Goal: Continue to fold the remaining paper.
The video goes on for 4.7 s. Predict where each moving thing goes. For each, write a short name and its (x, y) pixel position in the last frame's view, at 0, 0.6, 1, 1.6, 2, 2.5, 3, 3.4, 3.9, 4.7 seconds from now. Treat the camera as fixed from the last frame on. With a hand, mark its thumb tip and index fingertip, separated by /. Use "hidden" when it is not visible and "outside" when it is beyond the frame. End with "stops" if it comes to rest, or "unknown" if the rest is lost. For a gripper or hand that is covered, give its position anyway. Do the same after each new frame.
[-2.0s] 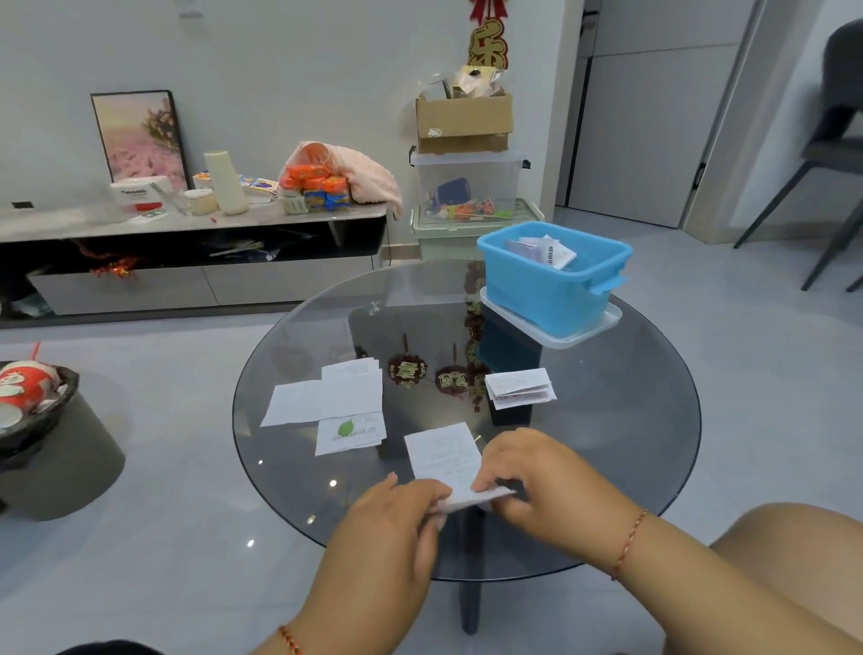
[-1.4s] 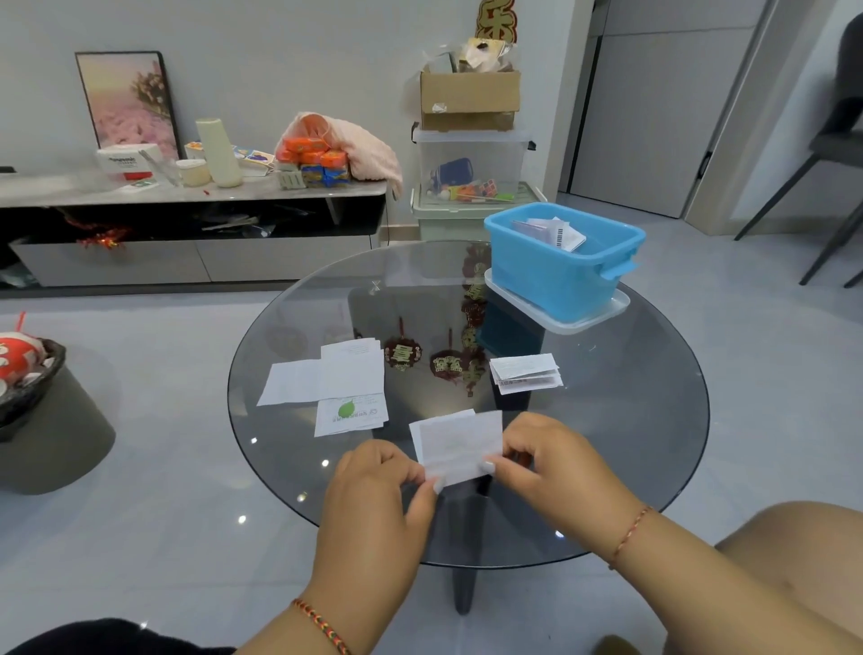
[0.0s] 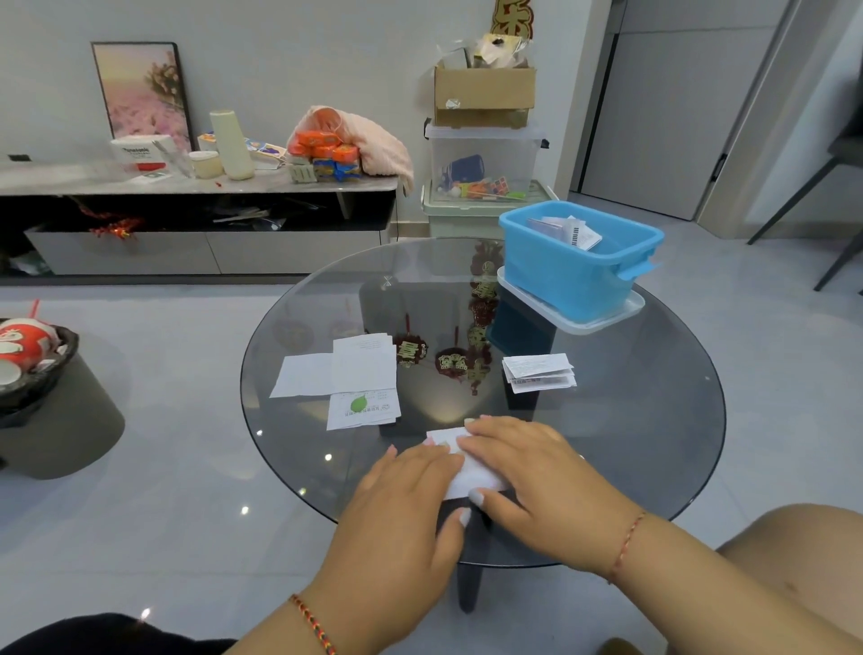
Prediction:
white paper receipt: (462, 463) (487, 505) (483, 518) (486, 499) (487, 500) (486, 526) (488, 508) (477, 473) (530, 373) (535, 376)
left hand: (464, 512)/(467, 464) (490, 593)/(491, 518) (477, 559)/(467, 530) (463, 511)/(446, 535) (452, 507)/(470, 492) (477, 570)/(470, 539) (478, 488)/(477, 507) (455, 434)/(452, 457) (510, 371)/(510, 364) (512, 372)/(510, 365)
right hand: (473, 489)/(453, 433) (491, 589)/(478, 495) (499, 576)/(488, 525) (501, 501)/(542, 522) (505, 486)/(527, 485) (489, 585)/(484, 518) (488, 485)/(482, 497) (507, 455)/(510, 469) (544, 370)/(563, 354) (552, 378)/(548, 369)

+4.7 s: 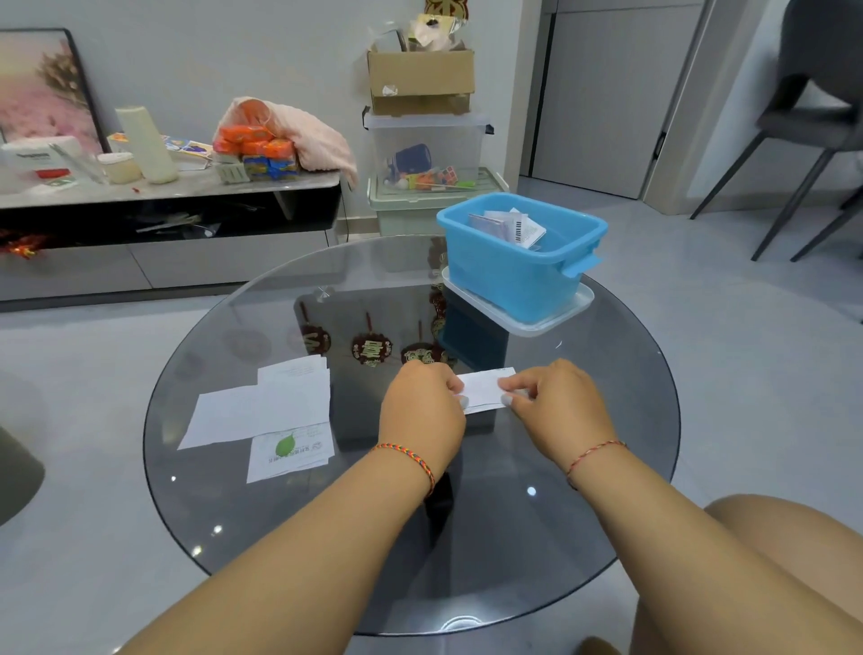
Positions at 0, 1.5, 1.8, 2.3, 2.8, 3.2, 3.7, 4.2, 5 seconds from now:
white paper receipt with green leaf logo: (236, 413) (236, 413) (236, 413) (232, 407) (371, 416) (398, 536) (391, 528) (382, 518) (394, 530)
white paper receipt with green leaf logo: (291, 419) (295, 404) (294, 398) (293, 385) (293, 410) stops
left hand: (459, 388)/(457, 380) (309, 414)/(282, 404) (284, 408)/(265, 453) (292, 394)/(291, 436) (329, 437)/(370, 414) (379, 587)/(414, 554) (381, 566)/(388, 553) (365, 545)/(341, 588) (369, 582)/(384, 558)
right hand: (503, 390)/(498, 379) (451, 439)/(444, 393) (456, 440)/(452, 394) (460, 444)/(458, 396) (457, 464)/(468, 394) (449, 572)/(434, 556) (455, 573)/(418, 557) (404, 527)/(441, 552) (417, 548)/(406, 499)

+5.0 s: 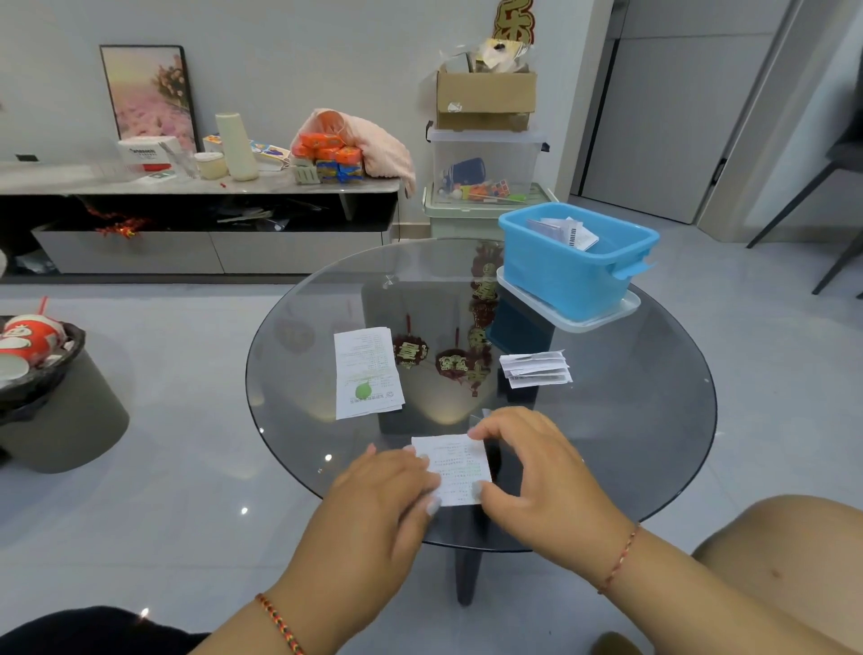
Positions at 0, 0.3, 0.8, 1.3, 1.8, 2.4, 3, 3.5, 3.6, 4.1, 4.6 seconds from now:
white paper receipt with green leaf logo: (452, 469) (471, 517) (476, 495) (473, 494) (480, 496) (478, 510) (507, 426) (529, 315) (534, 328) (544, 370) (541, 364)
left hand: (433, 500)/(443, 489) (465, 577)/(464, 526) (451, 510)/(436, 522) (457, 500)/(431, 525) (435, 513)/(468, 506) (461, 502)/(465, 515) (486, 404)/(483, 418) (492, 314)/(497, 308) (502, 317)/(508, 313) (507, 368)/(527, 348) (519, 361)/(529, 345)
right hand: (472, 482)/(465, 442) (475, 593)/(462, 521) (488, 498)/(520, 511) (482, 490)/(517, 499) (494, 496)/(489, 482) (487, 500)/(484, 510) (513, 417)/(520, 418) (578, 347)/(601, 331) (580, 345)/(602, 332) (581, 359)/(599, 341) (553, 382)/(565, 352)

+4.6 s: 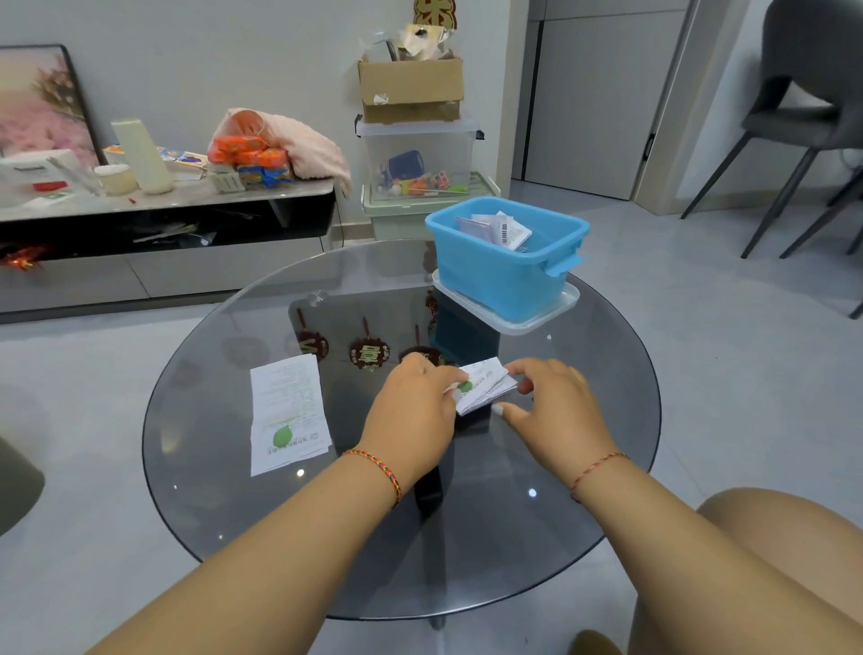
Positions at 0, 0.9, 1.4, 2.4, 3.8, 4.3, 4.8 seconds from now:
white paper receipt with green leaf logo: (289, 412) (289, 412) (286, 409) (288, 407) (336, 452) (337, 443) (427, 527)
white paper receipt with green leaf logo: hidden hidden hidden hidden hidden (347, 483) (330, 449)
left hand: (454, 380)/(465, 359) (360, 384)/(355, 363) (275, 442)/(283, 403) (274, 427)/(267, 434) (333, 469)/(334, 477) (280, 494)/(328, 446) (411, 584)/(420, 572)
right hand: (493, 397)/(503, 362) (491, 393)/(506, 348) (464, 411)/(474, 375) (430, 449)/(438, 417) (349, 507)/(349, 436) (377, 445)/(354, 429) (448, 564)/(439, 558)

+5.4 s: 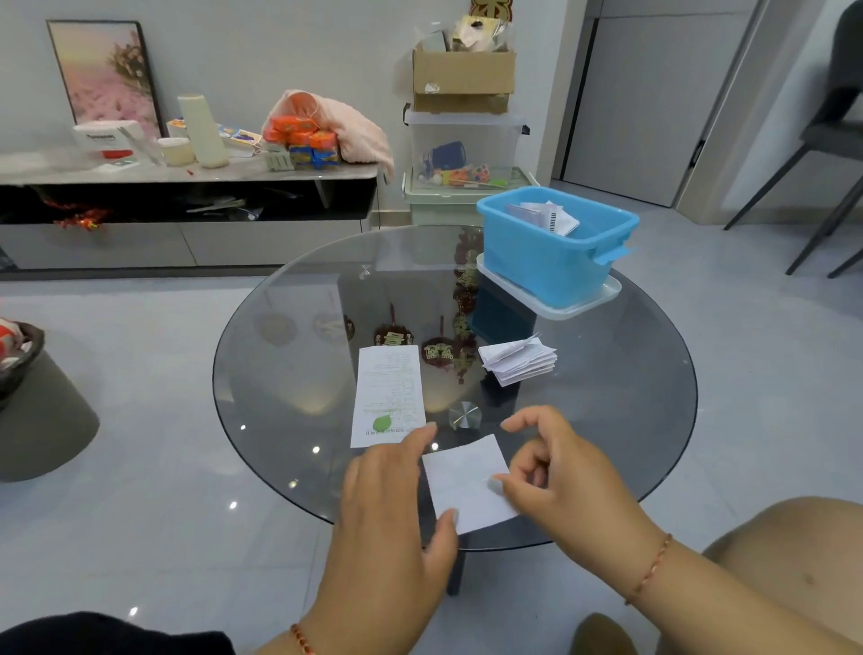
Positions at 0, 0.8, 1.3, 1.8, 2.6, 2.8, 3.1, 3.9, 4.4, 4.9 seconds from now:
white paper receipt with green leaf logo: (469, 483) (473, 496) (465, 493) (480, 518) (497, 326) (497, 284) (503, 317) (518, 349) (513, 342) (513, 342)
left hand: (457, 511)/(451, 432) (447, 509)/(432, 528) (448, 511)/(441, 475) (452, 536)/(450, 521) (457, 318)/(464, 327) (460, 274)/(468, 283) (469, 306)/(478, 312) (522, 341)/(513, 350) (475, 297)/(460, 341) (373, 429)/(390, 372)
right hand: (487, 475)/(503, 434) (477, 499)/(502, 508) (460, 490)/(476, 446) (474, 535)/(468, 505) (549, 366)/(567, 349) (536, 359)/(534, 292) (523, 377)/(515, 344) (556, 372)/(550, 359) (553, 364)/(547, 345) (507, 387)/(495, 375)

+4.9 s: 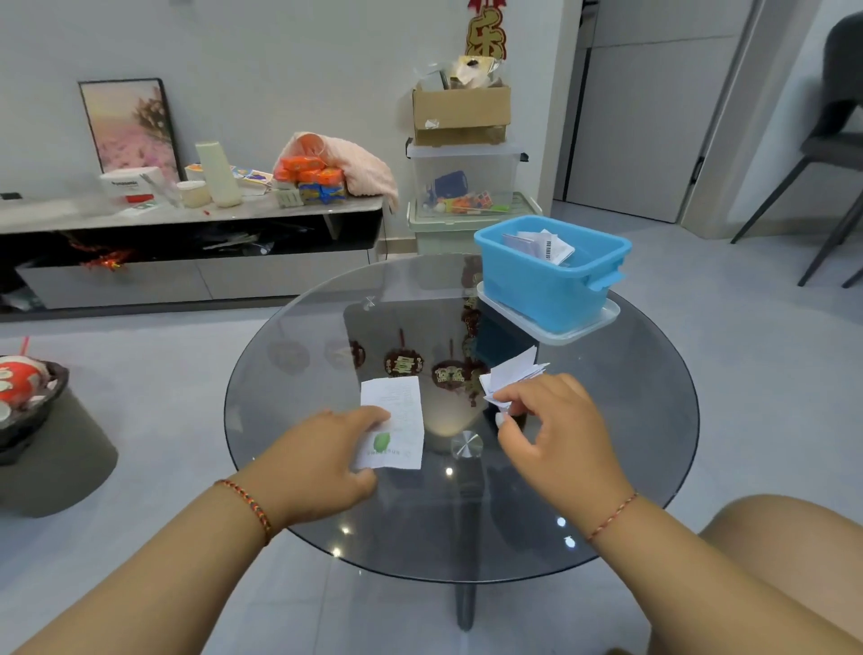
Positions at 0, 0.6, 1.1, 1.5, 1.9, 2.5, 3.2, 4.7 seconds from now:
white paper receipt with green leaf logo: (390, 423) (429, 481) (420, 471) (418, 483) (427, 541) (424, 537) (431, 550) (521, 372)
left hand: (376, 461)/(392, 403) (432, 576)/(437, 497) (416, 492)/(401, 522) (413, 495)/(428, 458) (435, 624)/(432, 532) (424, 534)/(402, 555) (425, 528)/(429, 542) (516, 395)/(491, 356)
right hand: (504, 416)/(492, 404) (458, 490)/(451, 500) (445, 468)/(477, 485) (440, 472)/(416, 430) (448, 609)/(434, 515) (442, 520)/(459, 509) (451, 528)/(447, 539) (525, 394)/(519, 381)

